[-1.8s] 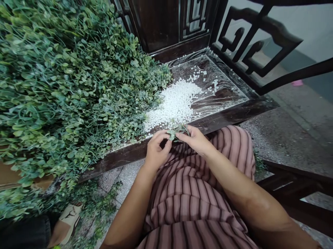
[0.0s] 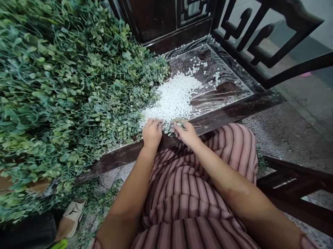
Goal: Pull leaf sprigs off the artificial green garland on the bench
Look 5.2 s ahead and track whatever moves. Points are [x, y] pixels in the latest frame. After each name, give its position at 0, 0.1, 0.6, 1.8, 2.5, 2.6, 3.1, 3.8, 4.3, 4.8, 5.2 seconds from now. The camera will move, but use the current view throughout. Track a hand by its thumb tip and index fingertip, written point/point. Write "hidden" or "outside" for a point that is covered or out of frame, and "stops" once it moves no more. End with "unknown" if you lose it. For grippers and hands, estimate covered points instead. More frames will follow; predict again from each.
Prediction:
left hand: [161, 124]/[163, 122] [162, 124]/[164, 122] [163, 122]/[165, 122] [169, 124]/[169, 122] [169, 125]/[169, 123] [169, 126]/[170, 123] [169, 126]/[173, 126] [170, 126]/[170, 124] [174, 127]/[171, 127] [167, 130]/[168, 127] [171, 131]/[171, 126]
right hand: [172, 121]/[172, 126] [172, 121]/[172, 125] [173, 123]/[174, 128] [169, 127]/[172, 130] [171, 127]/[173, 131] [171, 127]/[173, 131] [170, 127]/[174, 131] [168, 128]/[172, 130] [167, 130]/[176, 133] [168, 127]/[174, 131] [170, 127]/[174, 130]

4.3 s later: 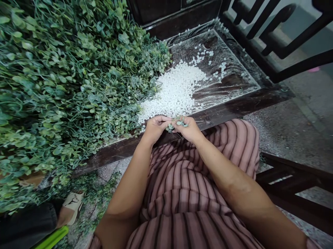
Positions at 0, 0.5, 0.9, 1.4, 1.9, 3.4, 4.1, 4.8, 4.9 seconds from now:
small green artificial leaf sprig: [175, 125] [176, 124] [178, 124] [178, 134] [178, 140] [179, 142] [185, 141] stops
left hand: [174, 122]/[171, 121] [167, 124]/[168, 121] [171, 125]/[172, 120] [173, 125]/[174, 122] [169, 121]/[167, 118] [168, 123]/[166, 119] [162, 122]/[165, 120] [166, 120]/[167, 119] [167, 119]/[166, 118]
right hand: [168, 124]/[176, 127] [169, 121]/[174, 125] [170, 122]/[174, 124] [185, 117]/[179, 114] [168, 124]/[169, 127] [170, 125]/[168, 128] [175, 119]/[175, 122] stops

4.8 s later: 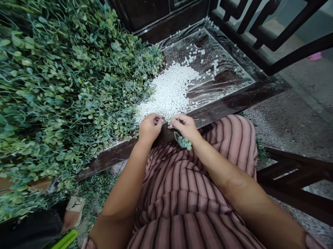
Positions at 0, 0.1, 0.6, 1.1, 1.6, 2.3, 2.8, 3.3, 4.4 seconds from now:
small green artificial leaf sprig: [182, 140] [181, 141] [175, 140] [175, 140] [175, 141] [175, 141] [176, 139] [176, 139] [251, 79]
right hand: [169, 120]/[170, 122] [168, 121]/[169, 123] [166, 123]/[165, 125] [167, 122]/[166, 124] [166, 122]/[166, 124] [165, 121]/[166, 125] [163, 121]/[165, 125] [163, 122]/[166, 126] [239, 51]/[245, 43]

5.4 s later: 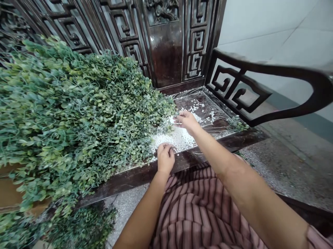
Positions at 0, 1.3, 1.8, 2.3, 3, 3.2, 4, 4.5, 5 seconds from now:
small green artificial leaf sprig: [172, 120] [195, 160] [190, 162] [185, 167] [182, 168] stops
left hand: [169, 150]/[173, 146] [172, 153]/[174, 150] [177, 151]/[179, 151] [182, 155]/[183, 153] [182, 156]/[183, 154] [181, 156]/[182, 154] [180, 157]/[183, 155] [179, 158]/[181, 153] [180, 160]/[180, 158]
right hand: [174, 117]/[178, 116] [194, 144]/[192, 149] [189, 152]/[187, 154] [185, 156]/[184, 161] [183, 158]/[185, 163] [183, 158]/[185, 163] [182, 158]/[184, 163] [182, 156]/[182, 160] [180, 159]/[181, 160]

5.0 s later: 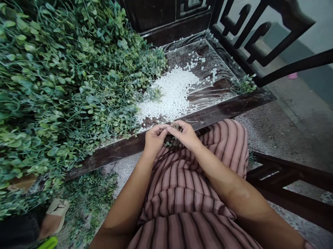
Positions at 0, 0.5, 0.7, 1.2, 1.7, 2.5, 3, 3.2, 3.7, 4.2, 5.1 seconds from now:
small green artificial leaf sprig: [172, 138] [171, 138] [172, 138] [174, 138] [175, 137] [175, 136] [176, 135] [176, 135] [175, 135] [177, 135] [190, 121]
left hand: [171, 129]/[170, 127] [169, 127]/[168, 122] [167, 125]/[166, 121] [158, 121]/[162, 119] [162, 120]/[164, 119] [170, 124]/[168, 122] [169, 125]/[168, 122] [170, 125]/[169, 122] [170, 125]/[170, 123] [170, 124]/[167, 123] [164, 127]/[167, 126]
right hand: [169, 128]/[172, 129] [169, 129]/[169, 131] [168, 129]/[167, 130] [171, 125]/[171, 128] [170, 124]/[172, 128] [171, 124]/[172, 127] [172, 123]/[172, 127] [172, 124]/[173, 127] [172, 124]/[173, 127] [172, 125]/[173, 127] [203, 96]/[193, 112]

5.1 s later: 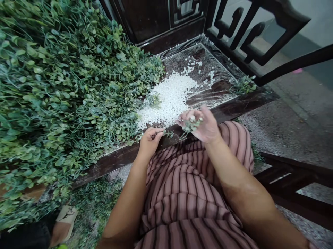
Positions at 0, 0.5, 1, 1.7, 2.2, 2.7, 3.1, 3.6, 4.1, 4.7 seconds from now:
small green artificial leaf sprig: [188, 127] [171, 135] [178, 135] [178, 137] [173, 139] [173, 140] stops
left hand: [163, 133]/[166, 132] [167, 126]/[167, 122] [158, 126]/[160, 123] [163, 124]/[164, 124] [165, 126]/[163, 125] [165, 128]/[166, 124] stops
right hand: [198, 102]/[190, 117] [163, 131]/[162, 128] [172, 121]/[176, 126] [170, 126]/[174, 131] [167, 129]/[168, 135] stops

